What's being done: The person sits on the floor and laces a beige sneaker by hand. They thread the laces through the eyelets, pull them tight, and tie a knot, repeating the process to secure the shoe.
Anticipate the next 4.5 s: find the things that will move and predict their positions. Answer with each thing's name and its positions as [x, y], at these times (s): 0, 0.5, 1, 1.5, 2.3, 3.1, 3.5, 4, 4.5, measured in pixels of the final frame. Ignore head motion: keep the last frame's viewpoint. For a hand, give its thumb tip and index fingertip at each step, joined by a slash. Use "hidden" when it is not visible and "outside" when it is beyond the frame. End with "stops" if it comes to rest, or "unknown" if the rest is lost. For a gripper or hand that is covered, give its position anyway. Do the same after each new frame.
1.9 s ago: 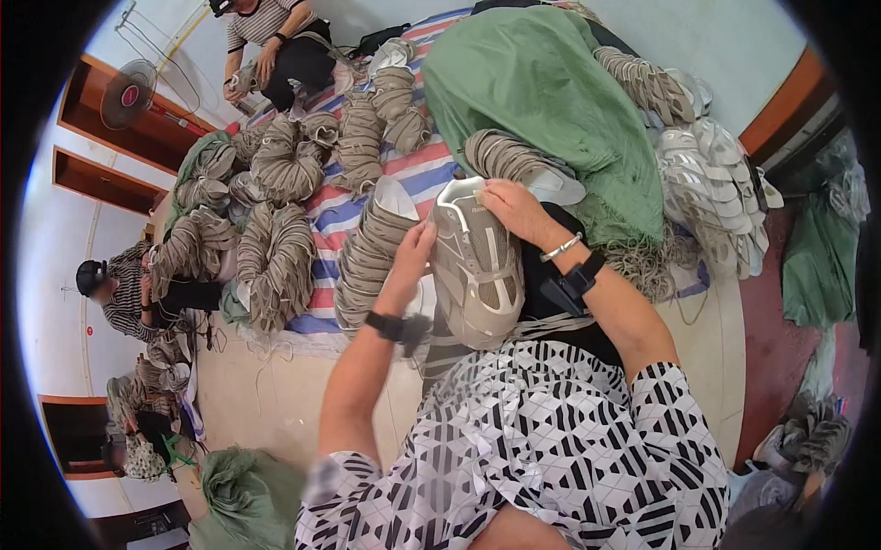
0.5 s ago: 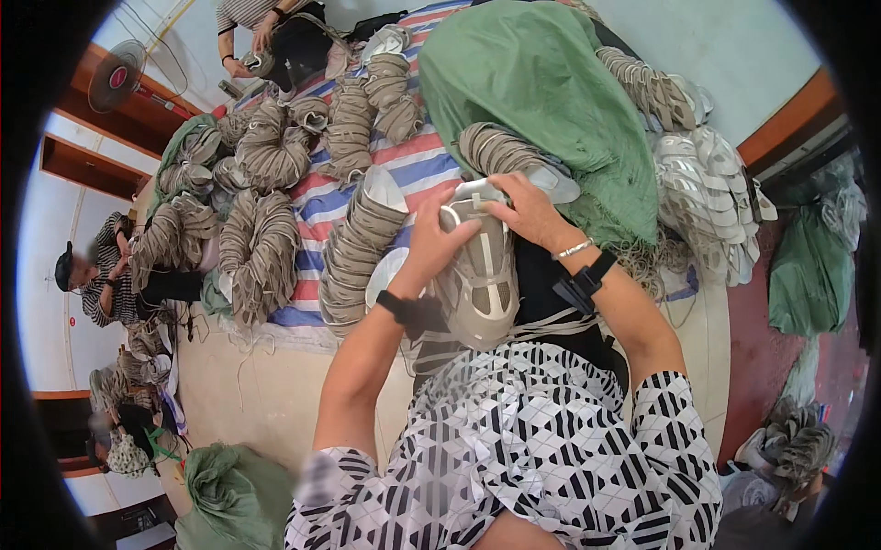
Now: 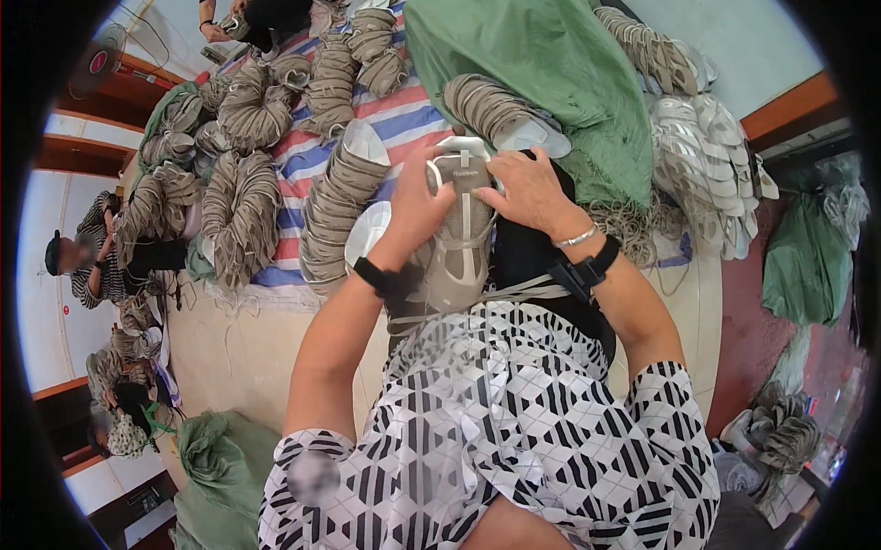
beige shoelace: hidden [499, 305] [457, 312] [515, 239] [475, 253] [479, 171] [482, 226] stops
left hand: [446, 183]/[435, 149] [430, 330]/[426, 304] [416, 284]/[420, 254] [393, 282]/[402, 288] [460, 246]/[460, 237] [454, 181]/[439, 145] [455, 195]/[443, 153] [451, 219]/[440, 185] [451, 224]/[438, 188]
right hand: [481, 196]/[494, 173] [522, 319]/[519, 312] [507, 300]/[516, 298] [641, 193]/[661, 208] [489, 259]/[479, 265] [481, 170]/[479, 172] [487, 226]/[488, 224] [494, 223]/[493, 223] [485, 222]/[487, 227]

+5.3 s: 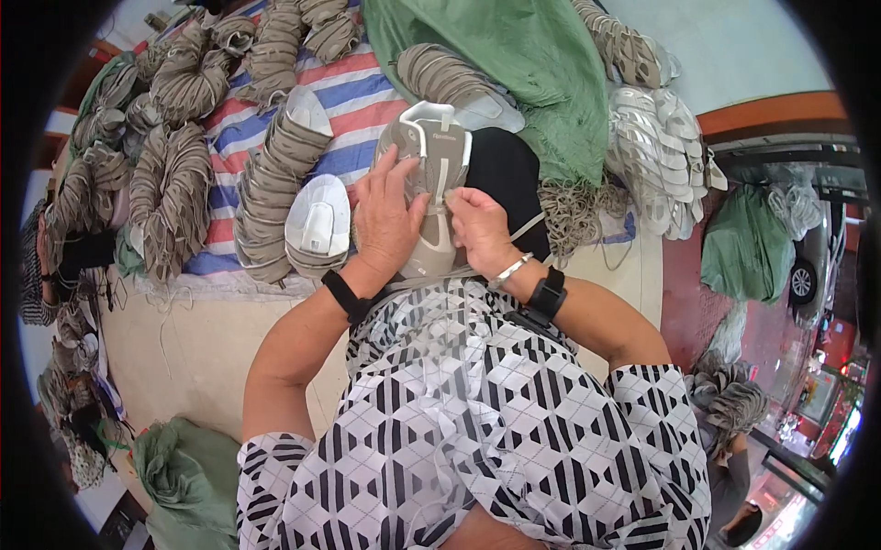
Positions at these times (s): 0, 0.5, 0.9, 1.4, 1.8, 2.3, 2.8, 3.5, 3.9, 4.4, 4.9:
beige shoelace: [446, 203] [447, 207] [439, 204] [434, 204] [427, 199] [456, 199] [479, 195] [449, 198] [447, 212] [459, 225] [456, 220]
left hand: [420, 198]/[413, 160] [417, 201]/[411, 161] [416, 198]/[410, 159] [417, 206]/[425, 195] [270, 184]/[276, 184] [82, 258]/[83, 259] unknown
right hand: [448, 195]/[445, 199] [455, 201]/[456, 200] [442, 200]/[439, 201] [451, 208]/[439, 202] [521, 245]/[525, 253] [712, 203]/[702, 181] [750, 323]/[765, 312] [478, 179]/[476, 179] [464, 207]/[464, 211] [462, 205]/[463, 212] [456, 205]/[456, 218]

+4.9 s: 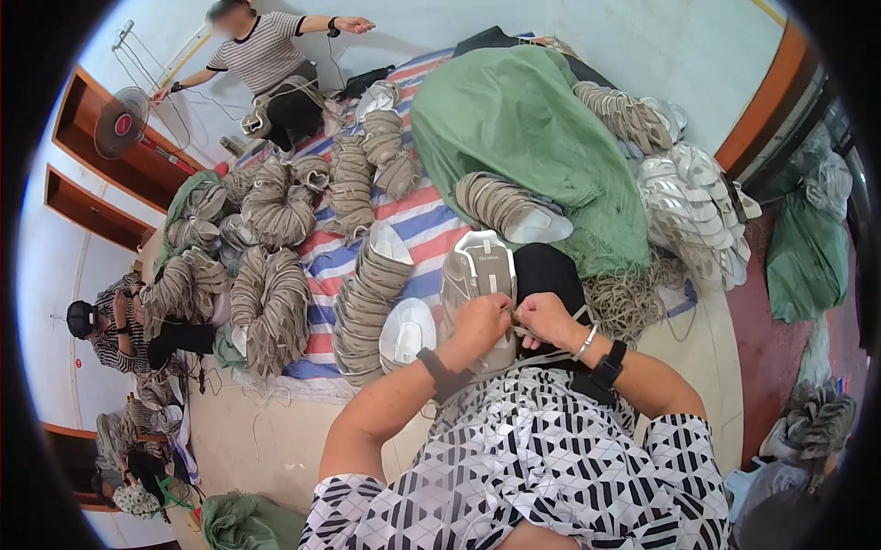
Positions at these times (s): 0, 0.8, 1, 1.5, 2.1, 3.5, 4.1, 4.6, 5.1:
beige shoelace: [515, 324] [502, 327] [500, 331] [491, 315] [513, 306] [493, 315] [487, 317] [502, 314] [500, 321]
left hand: [506, 312]/[507, 306] [492, 309]/[488, 307] [489, 312]/[480, 311] [474, 267]/[476, 276] [467, 288]/[473, 281] [475, 319]/[471, 326] [476, 319]/[468, 319] [478, 312]/[475, 300] [471, 325]/[468, 309]
right hand: [514, 312]/[515, 322] [507, 322]/[509, 311] [506, 322]/[507, 312] [517, 310]/[518, 309] [680, 199]/[671, 190] [483, 284]/[483, 299] [483, 303]/[482, 313] [497, 307]/[496, 304] [484, 310]/[480, 316]

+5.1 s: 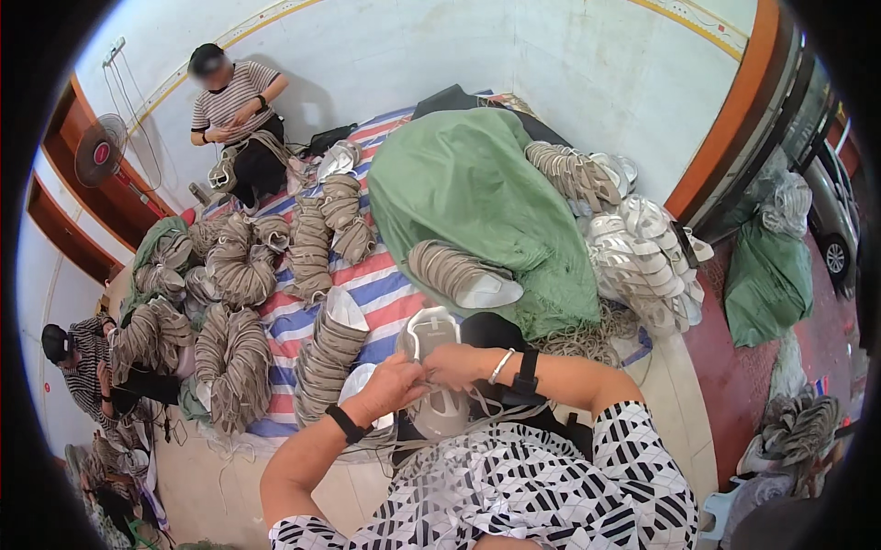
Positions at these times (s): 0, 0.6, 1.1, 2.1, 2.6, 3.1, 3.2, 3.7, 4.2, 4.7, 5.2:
beige shoelace: [452, 389] [460, 384] [454, 373] [461, 372] [477, 361] [497, 348] [494, 348] [451, 380] [454, 382] [458, 371] [451, 375]
left hand: [423, 394]/[420, 379] [426, 388]/[439, 358] [433, 346]/[426, 331] [433, 379]/[426, 344] [415, 381]/[430, 346] [486, 350]/[483, 366] [485, 353]/[479, 364] [437, 390]/[433, 369] [439, 390]/[438, 375] [448, 383]/[450, 375] [446, 399]/[431, 374]
right hand: [436, 379]/[433, 384] [436, 377]/[439, 381] [444, 282]/[447, 289] [479, 255]/[473, 255] unknown

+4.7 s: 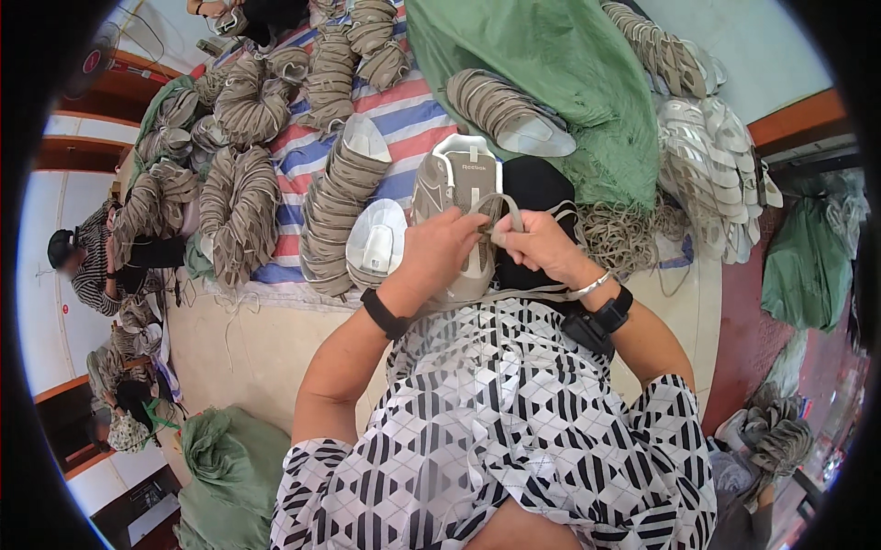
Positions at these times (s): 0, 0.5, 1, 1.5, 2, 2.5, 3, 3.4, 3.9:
beige shoelace: [491, 224] [482, 229] [475, 224] [496, 202] [487, 229] [494, 218] [491, 199] [515, 180] [513, 186]
left hand: [477, 238]/[481, 228] [471, 259]/[457, 223] [470, 263]/[445, 230] [473, 240]/[476, 229] [473, 239]/[470, 233] [474, 229]/[477, 224] [476, 256]/[471, 250] [451, 245]/[454, 239] [476, 222]/[472, 213]
right hand: [498, 238]/[500, 241] [506, 173]/[519, 191] [481, 118]/[494, 131] [512, 154]/[523, 174] [490, 237]/[493, 230] [501, 232]/[498, 227] [533, 88]/[537, 107] [524, 37]/[552, 59] [515, 219]/[568, 181]

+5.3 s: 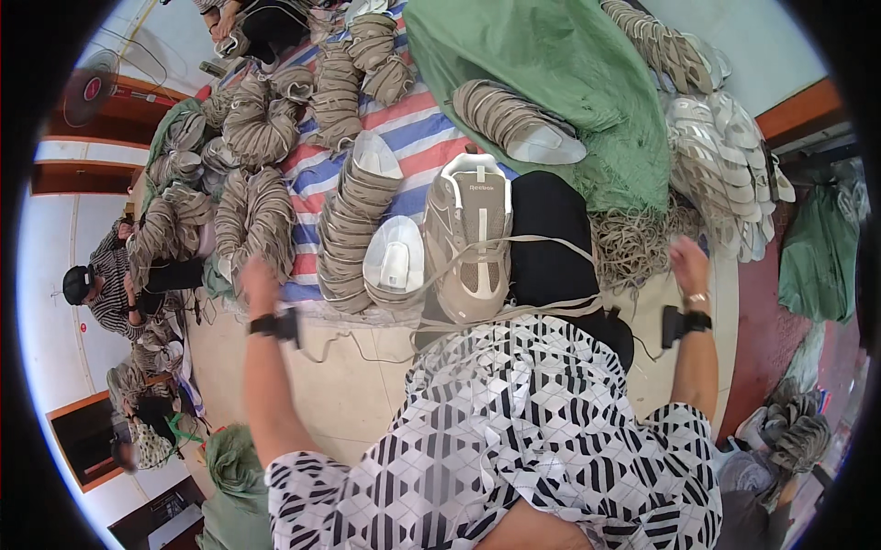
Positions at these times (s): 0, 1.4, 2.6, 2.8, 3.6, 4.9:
left hand: [267, 263]/[266, 264] [445, 249]/[448, 262] [445, 249]/[455, 233] [450, 248]/[443, 240] [491, 242]/[485, 232] [269, 226]/[271, 224]
right hand: [688, 248]/[684, 240] [511, 241]/[516, 241] [506, 247]/[502, 234] [511, 250]/[505, 239] [512, 247]/[511, 242] [665, 175]/[651, 171]

